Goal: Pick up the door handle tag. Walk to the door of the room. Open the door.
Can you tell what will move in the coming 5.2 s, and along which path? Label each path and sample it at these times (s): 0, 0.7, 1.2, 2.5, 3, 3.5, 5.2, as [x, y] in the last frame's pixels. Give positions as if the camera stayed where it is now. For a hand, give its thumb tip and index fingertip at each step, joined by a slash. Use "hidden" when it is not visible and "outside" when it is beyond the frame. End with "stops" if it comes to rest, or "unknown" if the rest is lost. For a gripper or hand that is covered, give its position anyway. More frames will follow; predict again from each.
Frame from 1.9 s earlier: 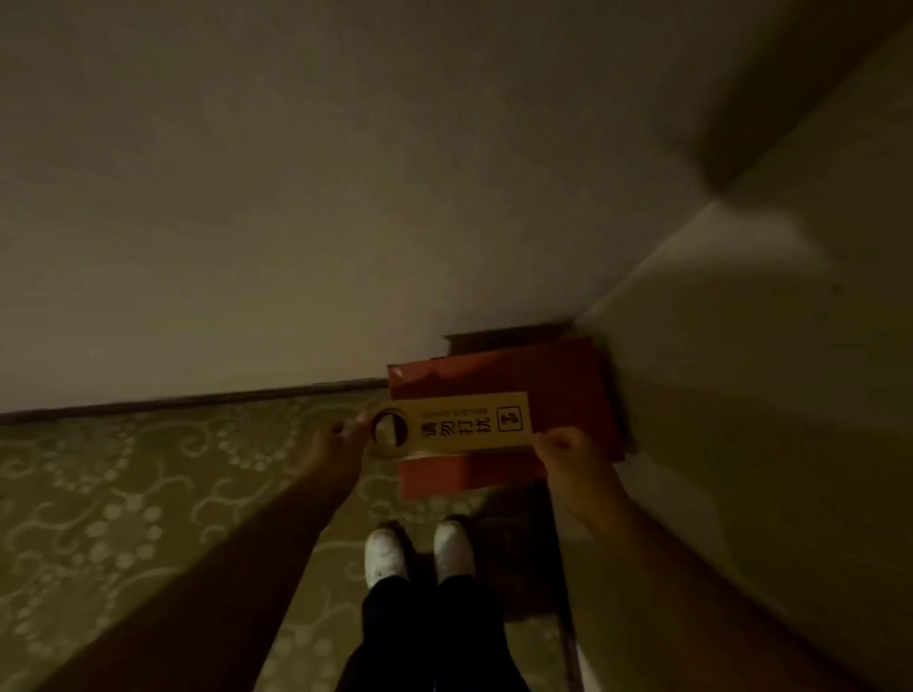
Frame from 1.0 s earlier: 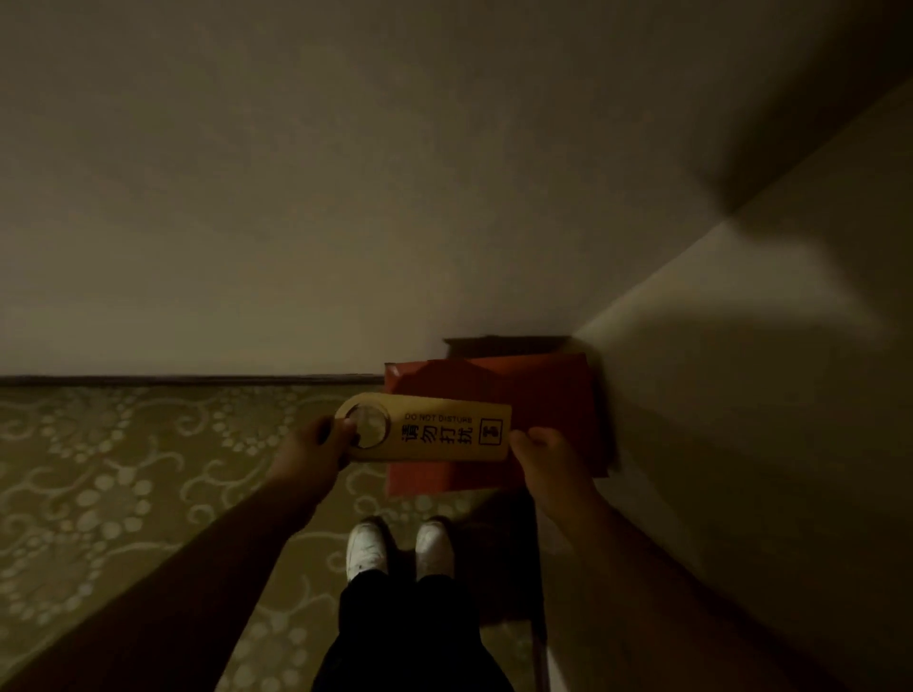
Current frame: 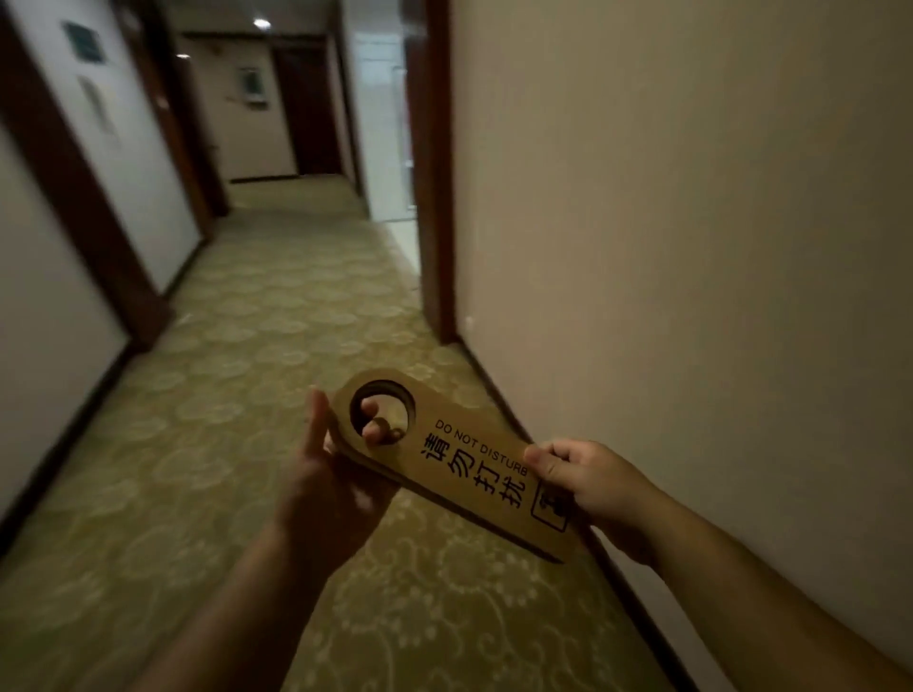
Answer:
stack of wooden do-not-disturb tags: [456, 465] outside outside hidden hidden hidden hidden
left hand: [319, 387]/[375, 413] outside unknown
right hand: [520, 452]/[518, 478] outside outside unknown

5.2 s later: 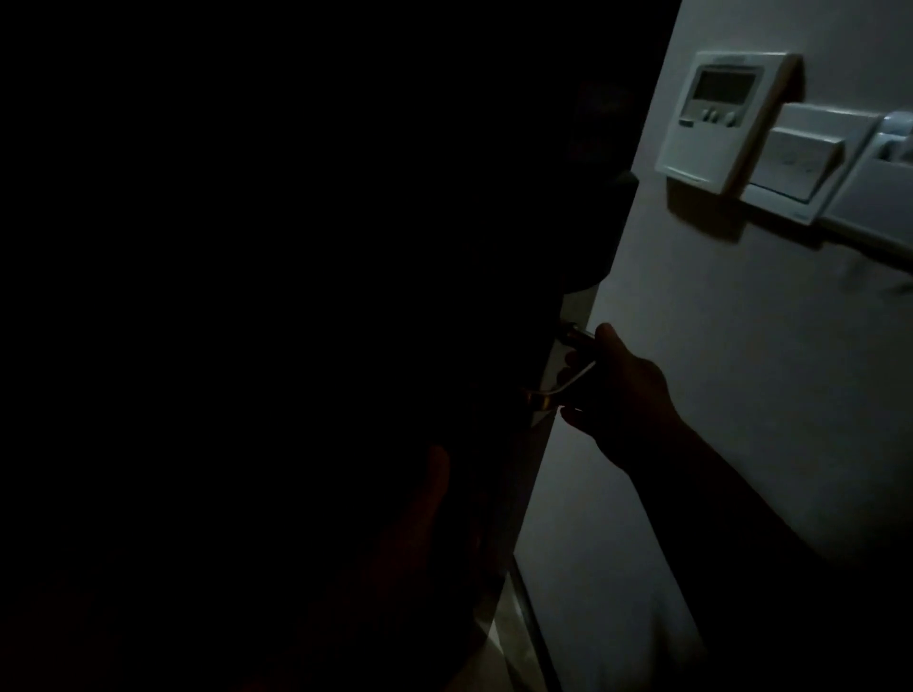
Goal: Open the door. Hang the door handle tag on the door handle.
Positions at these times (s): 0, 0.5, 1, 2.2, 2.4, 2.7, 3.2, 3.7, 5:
stack of wooden do-not-disturb tags: hidden hidden [336, 328] [201, 280] [195, 275] [179, 277] [170, 276] [174, 274] [143, 273]
dark red wooden door with lever handle: [285, 342] [280, 259] [202, 225] outside outside outside outside outside outside
right hand: [600, 329]/[568, 357] [466, 268]/[455, 291] [354, 225]/[353, 253] [173, 203]/[194, 224] [166, 201]/[189, 221] [158, 200]/[155, 233] [132, 195]/[157, 216] [101, 191]/[119, 221] [53, 190]/[63, 221]

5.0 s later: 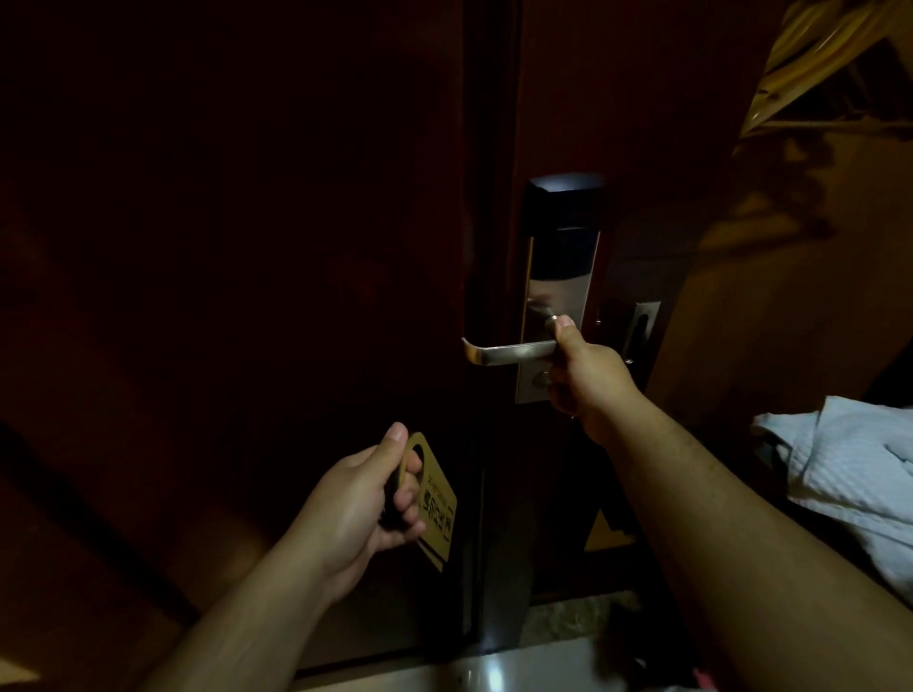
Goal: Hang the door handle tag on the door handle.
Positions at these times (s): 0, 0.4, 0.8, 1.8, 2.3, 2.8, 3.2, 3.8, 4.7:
stack of wooden do-not-disturb tags: [425, 499] [431, 485] [440, 489] [485, 511] [444, 500] [425, 496] [393, 506] [443, 531] [498, 521]
single wooden do-not-disturb tag: hidden hidden hidden [510, 508] [579, 448] [513, 436] [501, 423] [566, 412] [574, 404]
left hand: [402, 428]/[422, 471] [421, 429]/[437, 458] [454, 440]/[474, 462] [450, 436]/[494, 471] [411, 430]/[433, 451] [392, 435]/[410, 457] [374, 441]/[397, 457] [444, 438]/[470, 484] [526, 451]/[508, 414]
right hand: [559, 317]/[538, 351] [560, 313]/[537, 344] [575, 344]/[540, 376] [508, 584]/[514, 473] [566, 469]/[584, 426] [520, 440]/[525, 412] [502, 414]/[507, 396] [578, 390]/[581, 384] [610, 371]/[612, 360]

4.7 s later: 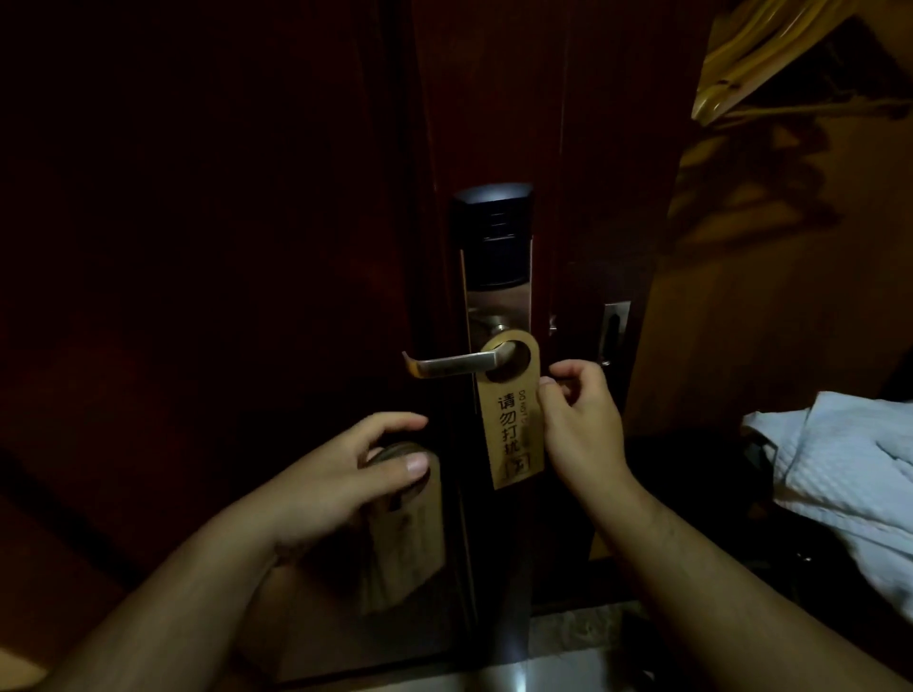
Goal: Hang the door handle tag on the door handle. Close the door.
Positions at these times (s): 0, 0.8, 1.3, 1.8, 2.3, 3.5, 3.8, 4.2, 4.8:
stack of wooden do-not-disturb tags: [404, 528] [403, 471] [382, 450] [370, 494] [284, 602] outside outside outside hidden
dark red wooden door with lever handle: [278, 328] [323, 310] [343, 293] [332, 281] [266, 295] outside outside outside hidden
left hand: [422, 459]/[431, 422] [403, 342]/[458, 410] [411, 343]/[435, 411] [405, 386]/[427, 439] [355, 479]/[357, 559] outside unknown
right hand: [544, 375]/[548, 365] [502, 316]/[491, 364] [487, 320]/[475, 364] [503, 362]/[486, 408] [490, 466]/[472, 525] outside unknown

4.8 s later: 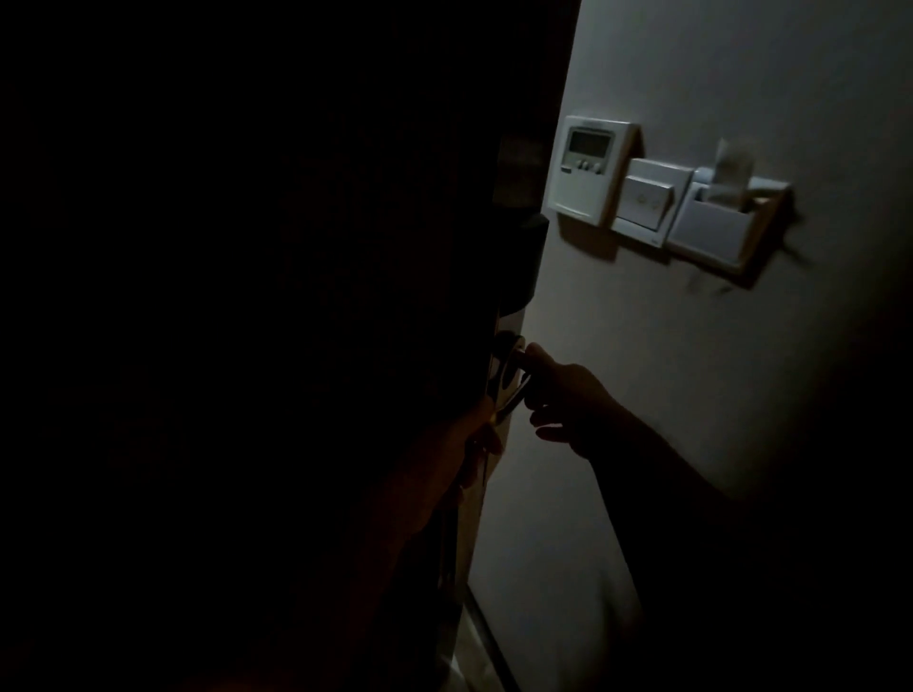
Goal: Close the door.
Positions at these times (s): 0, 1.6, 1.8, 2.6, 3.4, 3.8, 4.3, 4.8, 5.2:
stack of wooden do-not-disturb tags: [459, 528] outside outside outside outside outside outside hidden hidden
dark red wooden door with lever handle: [264, 342] [412, 489] [436, 515] [461, 527] [480, 582] [488, 625] outside stops
left hand: [487, 399]/[498, 437] [718, 598]/[725, 691] [725, 613]/outside [750, 627]/outside [794, 671]/outside outside outside unknown
right hand: [530, 343]/[518, 384] [752, 519]/[716, 536] [792, 508]/[795, 577] [833, 535]/[835, 603] [872, 569]/[876, 656] outside outside unknown

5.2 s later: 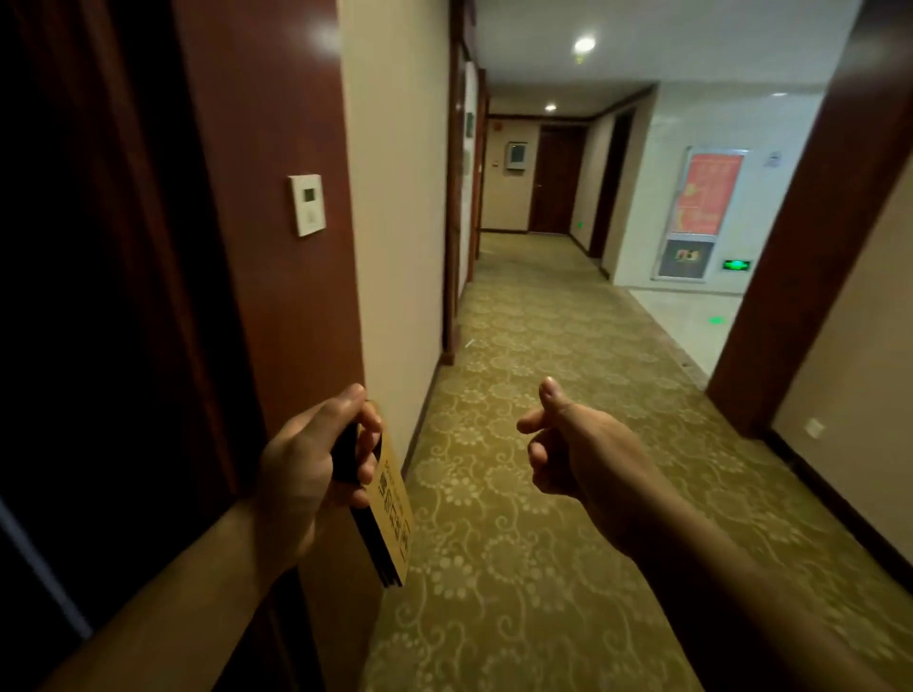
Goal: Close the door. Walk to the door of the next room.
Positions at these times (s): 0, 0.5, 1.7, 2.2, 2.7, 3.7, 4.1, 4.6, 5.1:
stack of wooden do-not-disturb tags: [379, 507] [584, 387] [523, 266] [509, 246] [485, 232] [512, 223] [507, 212] [498, 208] [503, 200]
left hand: [370, 381]/[379, 428] [576, 301]/[586, 328] [517, 236]/[522, 244] [502, 225]/[504, 232] [483, 215]/[486, 220] [508, 209]/[511, 213] [505, 200]/[507, 203] [494, 197]/[497, 200] [499, 190]/[502, 194]
right hand: [542, 379]/[513, 429] [739, 319]/[692, 359] [580, 233]/[567, 252] [545, 219]/[535, 235] [521, 211]/[514, 225] [541, 205]/[535, 215] [533, 196]/[528, 204] [522, 193]/[517, 201] [524, 190]/[519, 196]

